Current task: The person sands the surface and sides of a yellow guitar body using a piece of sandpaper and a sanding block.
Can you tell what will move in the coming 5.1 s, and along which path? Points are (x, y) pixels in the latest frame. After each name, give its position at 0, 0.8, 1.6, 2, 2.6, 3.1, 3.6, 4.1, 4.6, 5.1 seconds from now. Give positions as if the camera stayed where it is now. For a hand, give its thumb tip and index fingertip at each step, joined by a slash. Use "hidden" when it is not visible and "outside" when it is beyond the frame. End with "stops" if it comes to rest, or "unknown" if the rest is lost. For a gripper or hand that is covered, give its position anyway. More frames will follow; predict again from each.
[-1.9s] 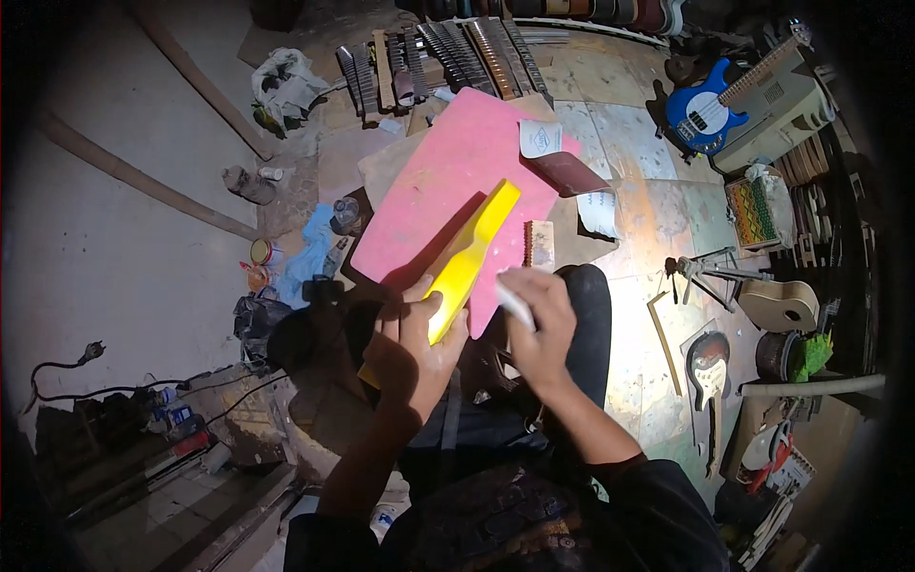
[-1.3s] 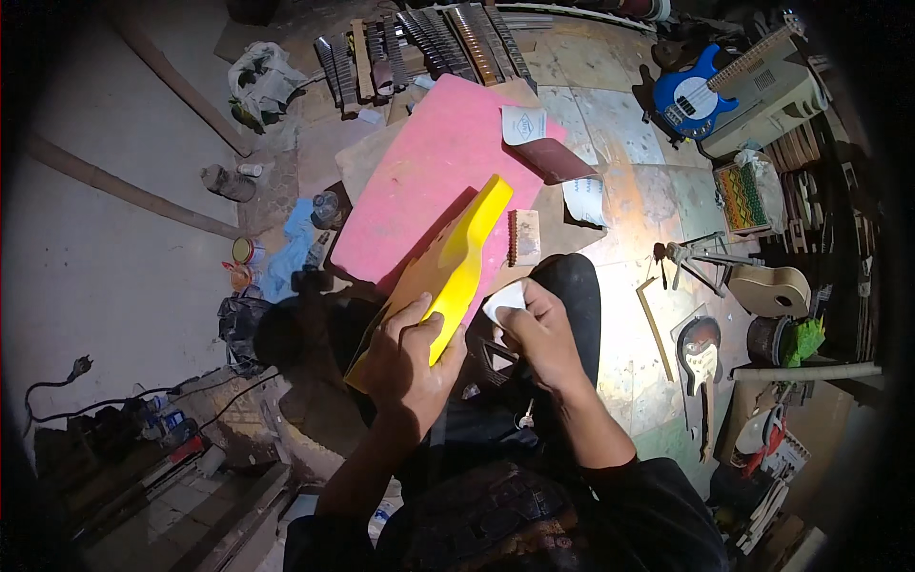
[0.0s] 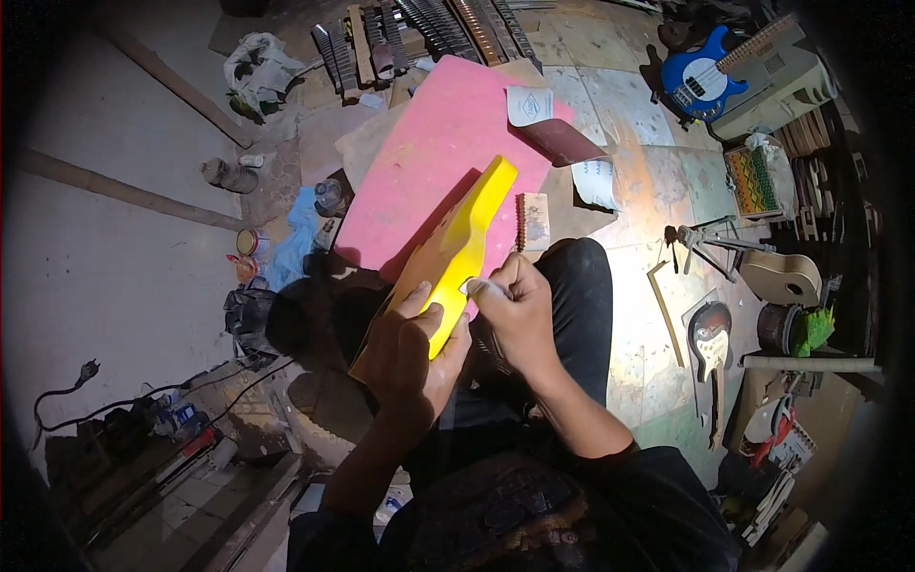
yellow guitar body: (449, 260) (451, 259) (457, 254) (460, 254) (460, 251) (463, 249) (456, 243) (449, 247) (444, 255) (457, 271)
small folded sandpaper piece: (469, 287) (470, 291) (460, 313) (471, 294) (467, 289) (510, 282) (522, 318) (514, 311) (518, 310) (473, 308)
left hand: (430, 318)/(432, 310) (442, 314)/(428, 291) (449, 316)/(424, 311) (444, 315)/(423, 316) (436, 315)/(425, 319) (435, 315)/(434, 292) (431, 302)/(447, 277) (430, 300)/(438, 280) (438, 309)/(437, 288) (457, 320)/(444, 305)
right hand: (459, 300)/(483, 306) (457, 295)/(481, 304) (448, 302)/(468, 310) (456, 292)/(478, 303) (451, 295)/(475, 308) (501, 280)/(506, 290) (515, 321)/(512, 326) (511, 319)/(510, 315) (508, 325)/(517, 312) (482, 328)/(475, 307)

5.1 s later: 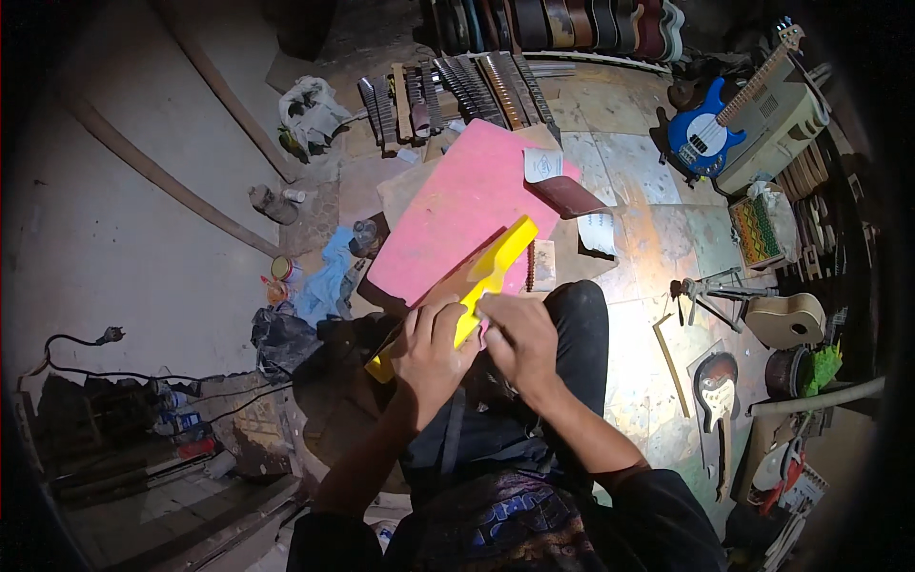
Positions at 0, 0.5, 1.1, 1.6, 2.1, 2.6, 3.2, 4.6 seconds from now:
small folded sandpaper piece: (482, 313) (472, 318) (473, 317) (462, 333) (466, 342) (488, 326) (472, 336) (465, 336)
right hand: (488, 332)/(484, 311) (477, 341)/(472, 324) (475, 340)/(469, 322) (474, 352)/(467, 334) (479, 345)/(475, 327) (488, 340)/(485, 323) (486, 348)/(483, 331) (485, 349)/(479, 332)

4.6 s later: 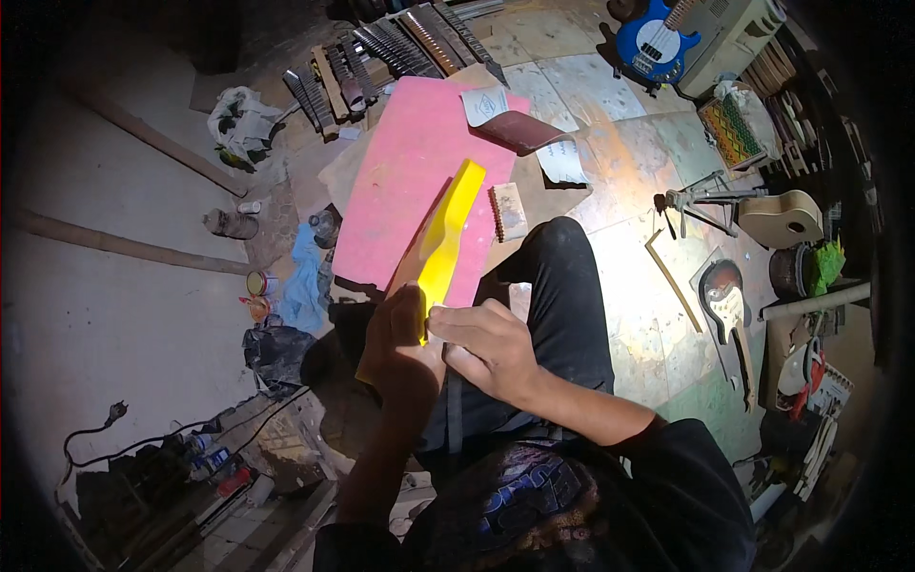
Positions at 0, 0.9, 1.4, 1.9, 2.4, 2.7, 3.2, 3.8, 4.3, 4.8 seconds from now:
yellow guitar body: (436, 257) (415, 250) (404, 232) (404, 234) (406, 234) (413, 240) (425, 251) (427, 248) (424, 257) (435, 258)
small folded sandpaper piece: (433, 317) (516, 295) (496, 304) (487, 314) (485, 317) (485, 315) (449, 256) (437, 274) (427, 292) (430, 302)
left hand: (438, 317)/(416, 293) (422, 302)/(402, 280) (393, 295)/(393, 254) (404, 293)/(399, 265) (406, 293)/(401, 252) (412, 291)/(402, 253) (431, 294)/(401, 246) (443, 303)/(406, 256) (445, 301)/(392, 258) (457, 302)/(396, 253)
right hand: (459, 326)/(447, 310) (515, 301)/(505, 289) (496, 318)/(485, 306) (488, 330)/(477, 318) (485, 333)/(473, 317) (484, 331)/(472, 311) (469, 295)/(453, 264) (461, 307)/(434, 285) (464, 290)/(428, 270) (457, 299)/(432, 277)

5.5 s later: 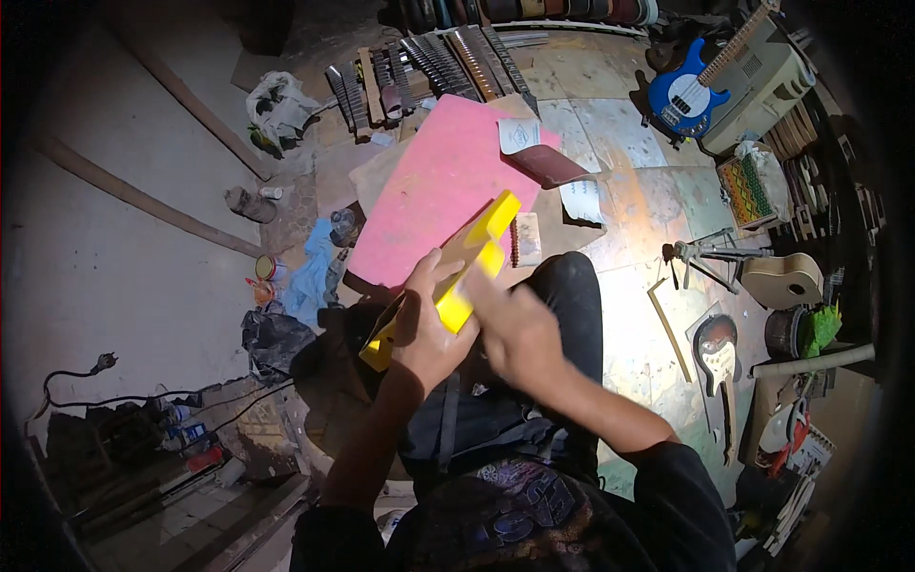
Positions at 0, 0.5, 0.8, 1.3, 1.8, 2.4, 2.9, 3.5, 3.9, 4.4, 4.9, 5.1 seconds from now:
yellow guitar body: (463, 267) (462, 269) (460, 271) (460, 270) (459, 268) (457, 278) (454, 275) (456, 269) (455, 276) (453, 276) (445, 276) (443, 267)
small folded sandpaper piece: (469, 283) (449, 310) (442, 323) (442, 319) (441, 321) (474, 260) (469, 257) (437, 304) (467, 254) (468, 254) (455, 254) (450, 248)
left hand: (476, 310)/(435, 257) (473, 315)/(427, 259) (466, 316)/(422, 263) (468, 315)/(421, 265) (471, 309)/(421, 260) (472, 310)/(424, 260) (462, 308)/(427, 254) (463, 305)/(425, 253) (471, 298)/(433, 252) (476, 301)/(435, 250) (450, 311)/(423, 268) (425, 336)/(403, 293)
right hand: (489, 323)/(463, 287) (476, 324)/(457, 288) (484, 324)/(458, 291) (486, 320)/(458, 287) (485, 319)/(457, 283) (490, 298)/(465, 261) (482, 300)/(455, 263) (472, 318)/(448, 283) (481, 296)/(457, 261) (487, 290)/(464, 254) (475, 297)/(449, 268) (478, 283)/(451, 249)

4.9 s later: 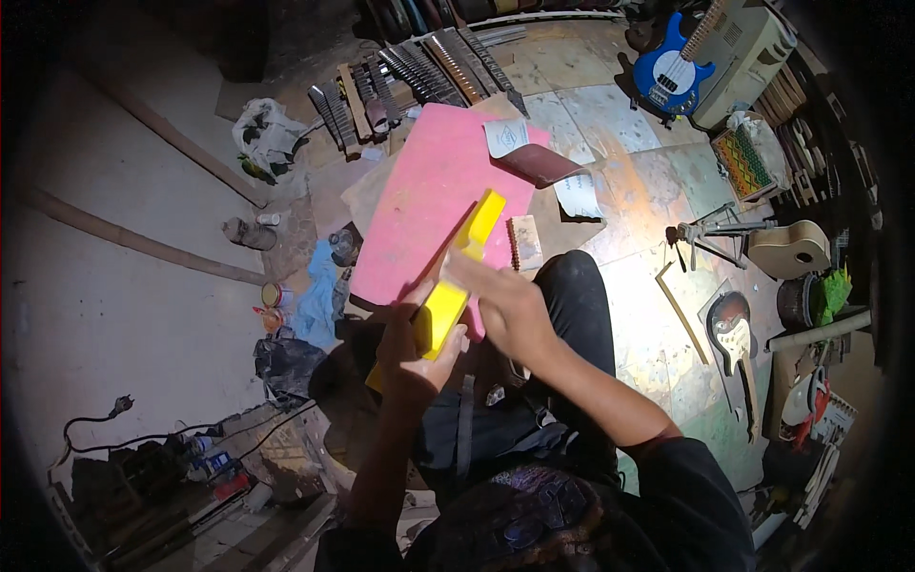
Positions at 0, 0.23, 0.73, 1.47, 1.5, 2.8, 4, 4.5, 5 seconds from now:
yellow guitar body: (445, 293) (442, 284) (420, 272) (413, 275) (412, 275) (416, 275) (419, 281) (418, 278) (412, 277)
small folded sandpaper piece: (452, 270) (448, 263) (472, 221) (464, 232) (468, 221) (443, 256) (437, 265) (482, 222) (454, 257)
left hand: (454, 327)/(422, 288) (431, 355)/(404, 315) (391, 353)/(369, 320) (367, 348)/(342, 316) (365, 349)/(340, 317) (386, 338)/(362, 301) (394, 349)/(372, 309) (397, 334)/(375, 303) (393, 334)/(369, 304)
right hand: (477, 311)/(447, 285) (480, 295)/(449, 264) (493, 246)/(467, 217) (478, 266)/(449, 236) (481, 262)/(453, 231) (482, 265)/(451, 238) (479, 283)/(444, 258) (495, 260)/(473, 224) (487, 264)/(459, 234)

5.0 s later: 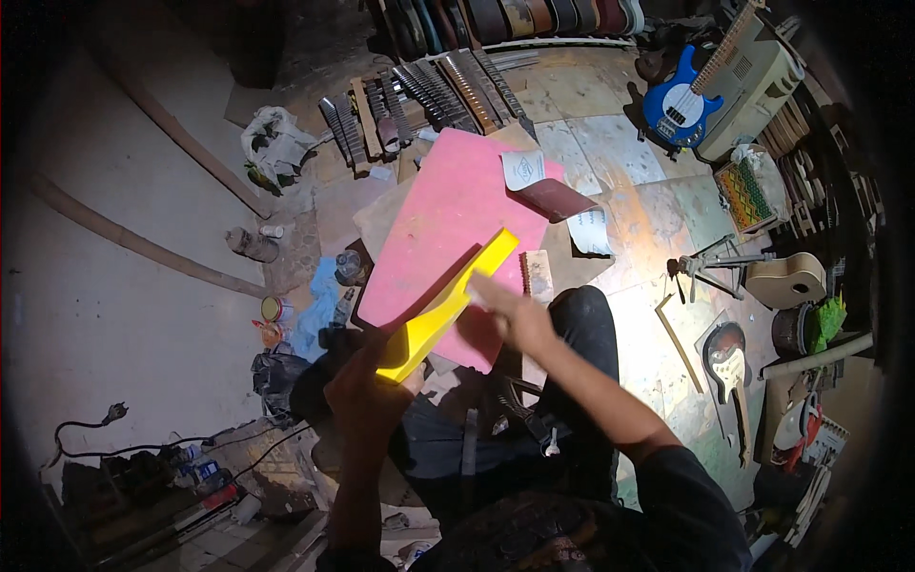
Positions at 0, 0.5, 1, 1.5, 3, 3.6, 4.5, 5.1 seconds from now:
yellow guitar body: (439, 310) (436, 307) (443, 311) (432, 301) (466, 280) (461, 291) (461, 295) (478, 295)
small folded sandpaper piece: (475, 289) (520, 284) (463, 367) (512, 259) (485, 265) (468, 285) (462, 279) (494, 272)
left hand: (416, 366)/(395, 334) (401, 367)/(379, 331) (413, 371)/(390, 337) (409, 343)/(381, 314) (450, 319)/(414, 310) (459, 317)/(437, 284) (489, 294)/(454, 271) (508, 293)/(477, 268)
right hand: (506, 297)/(482, 266) (536, 285)/(527, 241) (483, 366)/(452, 310) (529, 282)/(519, 244) (506, 290)/(489, 257) (508, 322)/(476, 280) (512, 306)/(474, 271) (538, 298)/(505, 258)

